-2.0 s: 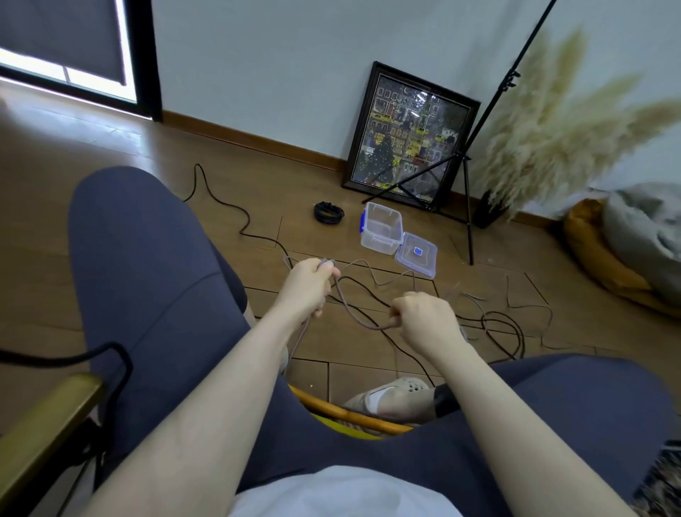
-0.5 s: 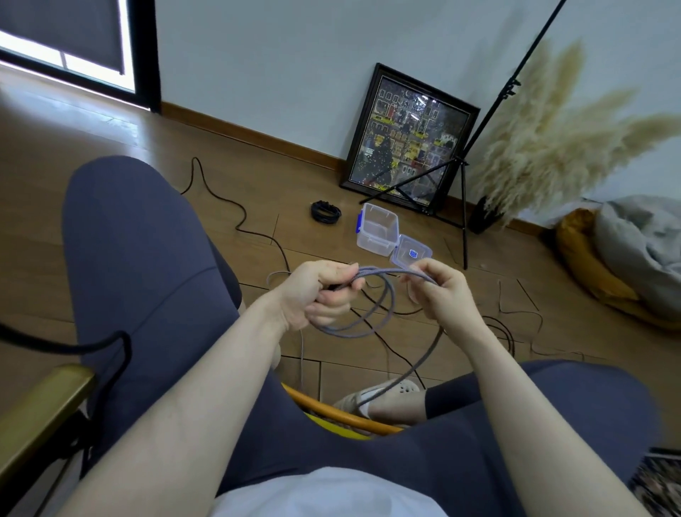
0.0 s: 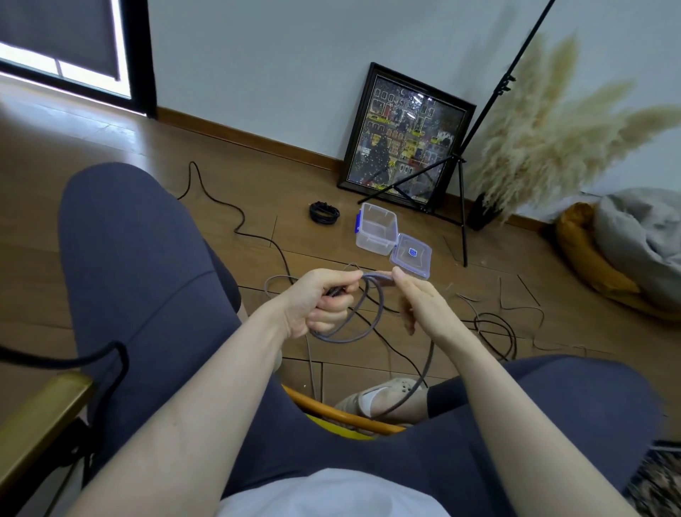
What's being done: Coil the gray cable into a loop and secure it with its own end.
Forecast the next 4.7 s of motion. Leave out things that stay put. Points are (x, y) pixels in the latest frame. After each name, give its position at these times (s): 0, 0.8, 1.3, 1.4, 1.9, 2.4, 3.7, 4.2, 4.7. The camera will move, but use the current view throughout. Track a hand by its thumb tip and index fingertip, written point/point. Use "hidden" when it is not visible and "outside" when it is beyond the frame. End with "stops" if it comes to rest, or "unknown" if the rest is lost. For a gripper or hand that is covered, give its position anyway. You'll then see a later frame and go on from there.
gray cable: (364, 303) (343, 286) (356, 295) (356, 294) (374, 283) (339, 266) (343, 299) (358, 298) (366, 306)
left hand: (359, 274)/(346, 291) (319, 239)/(318, 264) (343, 247)/(346, 278) (343, 249)/(342, 280) (357, 257)/(371, 270) (294, 235)/(314, 247) (345, 262)/(351, 284) (348, 265)/(361, 282) (362, 264)/(369, 270)
right hand: (394, 267)/(373, 275) (367, 277)/(353, 293) (375, 287)/(369, 305) (370, 289)/(365, 307) (399, 276)/(389, 290) (386, 295)/(383, 307) (342, 290)/(351, 289) (388, 260)/(390, 269) (393, 262)/(384, 292)

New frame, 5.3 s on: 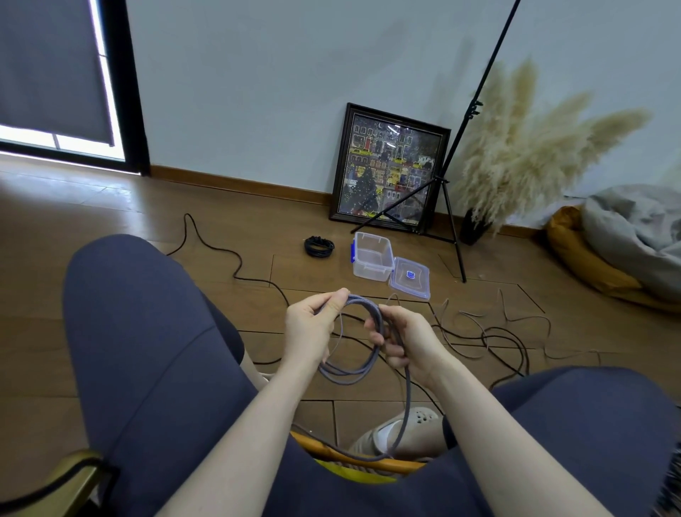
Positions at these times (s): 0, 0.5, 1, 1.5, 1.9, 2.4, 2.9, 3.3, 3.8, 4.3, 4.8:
gray cable: (356, 339) (357, 336) (357, 337) (373, 335) (369, 333) (371, 334) (368, 336) (355, 325) (327, 303) (304, 299) (313, 313)
left hand: (341, 289)/(347, 294) (344, 289)/(352, 288) (346, 299)/(352, 293) (361, 302)/(380, 315) (352, 301)/(372, 324) (359, 304)/(374, 321) (357, 310)/(382, 304) (335, 291)/(353, 290) (286, 275)/(304, 267) (261, 277)/(281, 283) (288, 277)/(293, 299)
right hand: (378, 304)/(368, 327) (371, 291)/(379, 323) (372, 301)/(384, 318) (398, 293)/(403, 314) (393, 299)/(392, 318) (390, 295)/(389, 312) (390, 295)/(388, 311) (385, 297)/(375, 309) (446, 314)/(444, 316) (457, 319)/(458, 321) (397, 352)/(397, 351)

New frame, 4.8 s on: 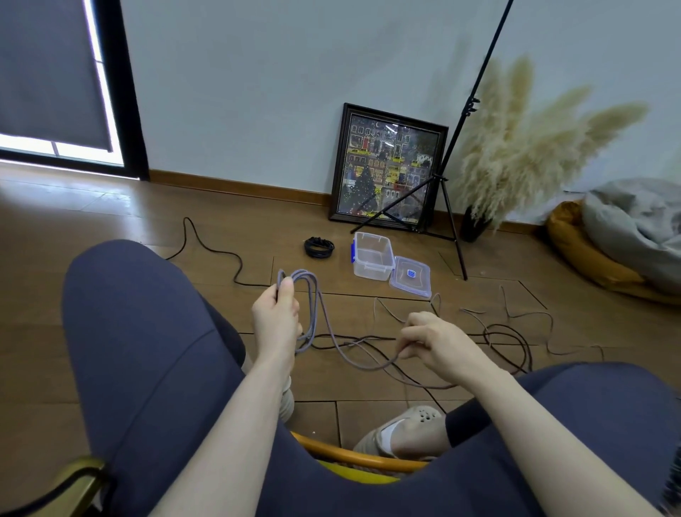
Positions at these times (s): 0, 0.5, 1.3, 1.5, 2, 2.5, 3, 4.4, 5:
gray cable: (313, 314) (338, 321) (357, 337) (361, 338) (366, 332) (359, 334) (351, 340) (287, 258) (293, 276)
left hand: (287, 278)/(293, 301) (323, 285)/(338, 293) (331, 297)/(346, 309) (335, 298)/(356, 301) (348, 294)/(358, 285) (330, 288)/(333, 293) (318, 286)/(321, 300) (246, 222)/(253, 212) (264, 244)/(268, 234)
right hand: (398, 351)/(398, 351) (363, 315)/(361, 320) (379, 299)/(364, 317) (385, 294)/(373, 312) (395, 289)/(379, 307) (384, 298)/(361, 283) (365, 308)/(367, 328) (411, 331)/(425, 350) (425, 311)/(429, 313)

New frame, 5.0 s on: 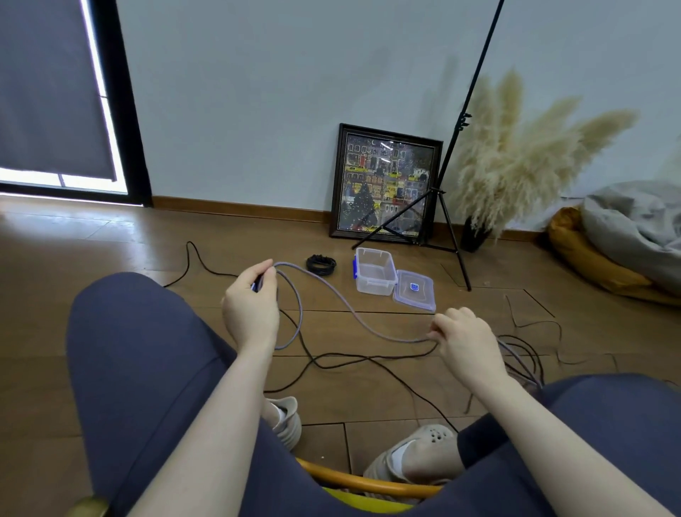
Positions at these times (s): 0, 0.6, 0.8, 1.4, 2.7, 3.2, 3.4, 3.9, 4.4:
gray cable: (295, 298) (325, 324) (337, 328) (358, 352) (363, 354) (367, 354) (361, 352) stops
left hand: (265, 268)/(269, 258) (309, 282)/(316, 269) (326, 292)/(336, 279) (355, 301)/(365, 299) (355, 306)/(373, 296) (360, 304)/(374, 290) (354, 299)/(368, 295) (359, 305)/(370, 294) (360, 313)/(367, 302)
right hand: (428, 328)/(433, 330) (383, 318)/(388, 341) (363, 300)/(365, 326) (361, 291)/(369, 292) (375, 321)/(379, 330) (380, 315)/(381, 330) (374, 315)/(376, 331) (376, 318)/(372, 327) (376, 321)/(376, 335)

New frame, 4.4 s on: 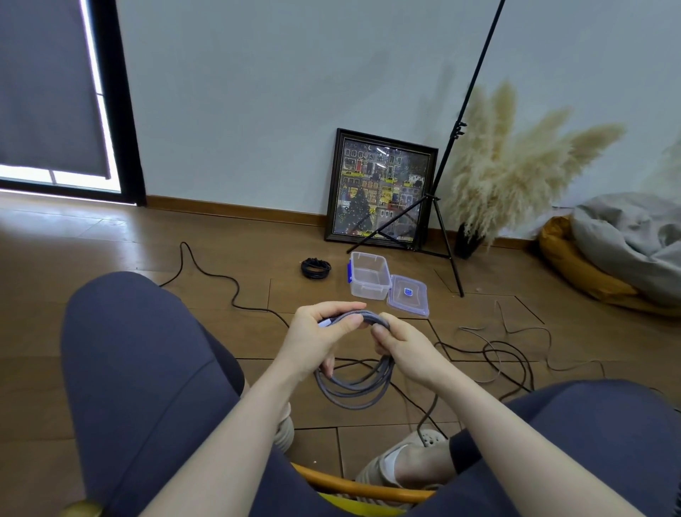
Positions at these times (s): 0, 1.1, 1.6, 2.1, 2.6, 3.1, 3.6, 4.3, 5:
gray cable: (356, 360) (319, 310) (293, 309) (320, 326) (345, 344) (347, 345) (354, 353) (348, 342) (350, 344)
left hand: (357, 317)/(364, 306) (277, 274)/(285, 265) (254, 275)/(256, 264) (302, 286)/(304, 274) (332, 299)/(338, 289) (330, 294)/(344, 293) (348, 308)/(358, 301) (328, 296)/(336, 287) (326, 295)/(336, 290)
right hand: (372, 325)/(372, 339) (429, 337)/(437, 348) (442, 332)/(443, 328) (380, 326)/(380, 332) (341, 304)/(336, 316) (348, 315)/(355, 315) (367, 300)/(366, 297) (362, 305)/(362, 328) (373, 331)/(356, 321)

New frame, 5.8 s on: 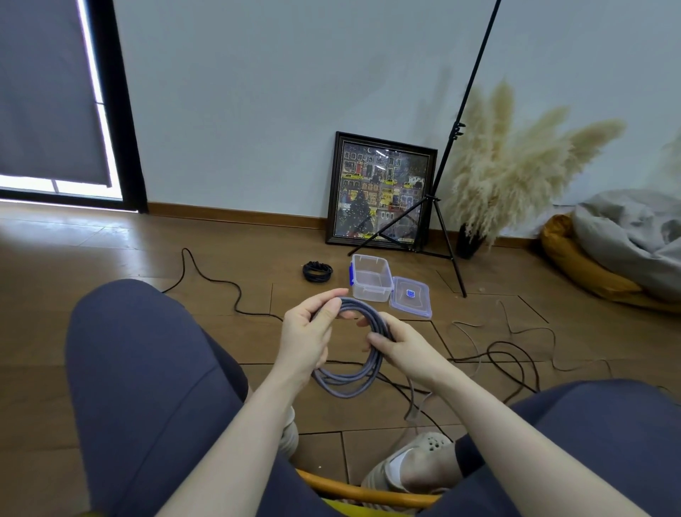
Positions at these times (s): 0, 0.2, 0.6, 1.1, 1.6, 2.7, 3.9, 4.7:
gray cable: (351, 348) (328, 327) (286, 316) (308, 332) (335, 349) (353, 357) (361, 346) (349, 340)
left hand: (332, 301)/(343, 291) (293, 287)/(302, 277) (245, 287)/(247, 276) (291, 291)/(291, 277) (326, 304)/(332, 291) (352, 313)/(355, 304) (342, 302)/(353, 287) (334, 299)/(338, 286)
right hand: (368, 332)/(357, 325) (388, 339)/(389, 340) (469, 326)/(469, 327) (417, 332)/(418, 334) (347, 314)/(355, 319) (376, 306)/(368, 342) (376, 312)/(381, 331) (371, 311)/(366, 324)

